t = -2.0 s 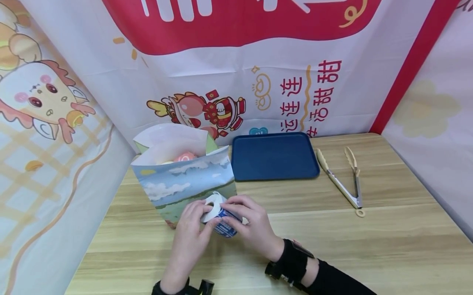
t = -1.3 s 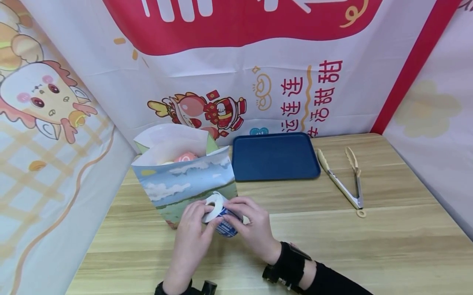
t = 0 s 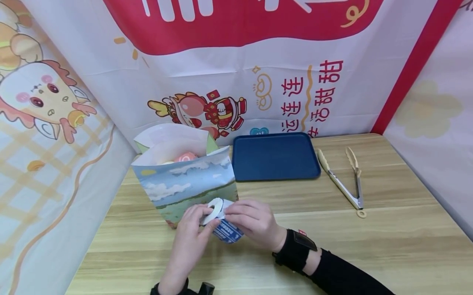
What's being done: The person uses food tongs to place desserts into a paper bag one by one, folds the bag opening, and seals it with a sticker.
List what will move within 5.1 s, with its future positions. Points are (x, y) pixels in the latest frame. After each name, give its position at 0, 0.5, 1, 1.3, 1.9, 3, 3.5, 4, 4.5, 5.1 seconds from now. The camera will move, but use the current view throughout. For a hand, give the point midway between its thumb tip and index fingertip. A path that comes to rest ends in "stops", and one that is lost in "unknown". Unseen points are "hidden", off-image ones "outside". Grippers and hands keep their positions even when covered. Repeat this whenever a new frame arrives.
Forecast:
roll of blue and white stickers: (222, 220) (224, 224) (224, 225) (222, 224) (220, 223) (219, 222) (219, 223) (215, 221) (201, 226) (159, 243)
left hand: (215, 217) (217, 221) (217, 220) (216, 218) (215, 217) (213, 214) (214, 214) (209, 211) (193, 216) (150, 232)
right hand: (223, 217) (227, 223) (228, 226) (228, 225) (229, 226) (227, 224) (227, 228) (229, 234) unknown

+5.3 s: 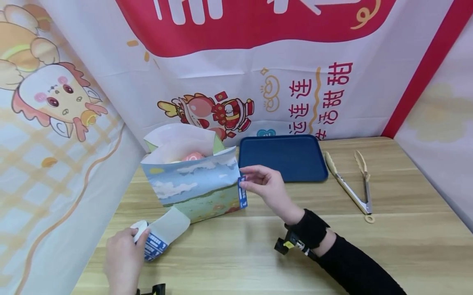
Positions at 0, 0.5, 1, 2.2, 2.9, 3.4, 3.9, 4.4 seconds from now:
roll of blue and white stickers: (148, 241) (132, 225) hidden hidden hidden (122, 231) stops
landscape-print paper bag: (194, 182) (194, 182) (195, 182) (197, 188) (198, 192) (200, 191) stops
blue sticker strip: (242, 193) (236, 170) (228, 159) (216, 158) (231, 170) (239, 175) (209, 181) (202, 188)
left hand: (139, 231) (128, 222) (145, 157) (167, 166) (161, 177) (158, 181) (170, 181) (171, 179)
right hand: (238, 177) (238, 155) (232, 145) (219, 144) (227, 156) (229, 161) (202, 167) (195, 176)

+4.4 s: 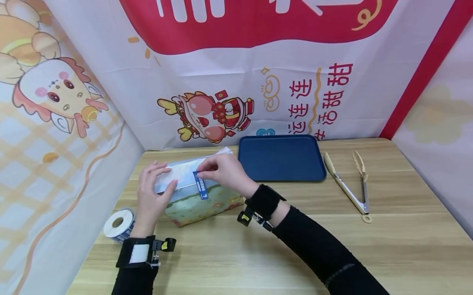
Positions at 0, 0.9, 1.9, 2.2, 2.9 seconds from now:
right hand: (195, 173) (195, 174) (197, 171) (198, 171) (199, 188)

